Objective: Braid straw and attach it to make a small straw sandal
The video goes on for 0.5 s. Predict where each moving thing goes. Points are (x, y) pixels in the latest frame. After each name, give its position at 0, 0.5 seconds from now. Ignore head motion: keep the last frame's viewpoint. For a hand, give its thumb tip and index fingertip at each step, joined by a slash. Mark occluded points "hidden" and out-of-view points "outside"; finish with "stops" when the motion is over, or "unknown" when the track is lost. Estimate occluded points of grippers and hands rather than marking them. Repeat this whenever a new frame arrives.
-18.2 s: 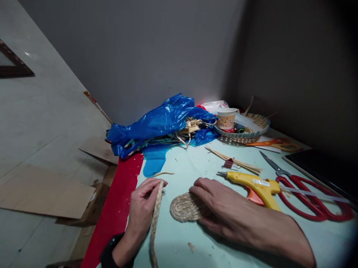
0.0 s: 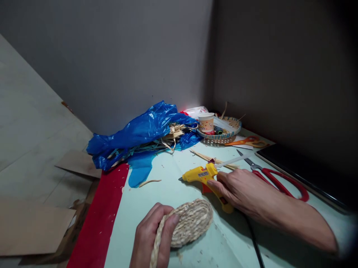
left hand: (178, 212)/(179, 225) (185, 222)/(194, 236)
right hand: (212, 186)/(225, 196) (193, 242)/(194, 249)

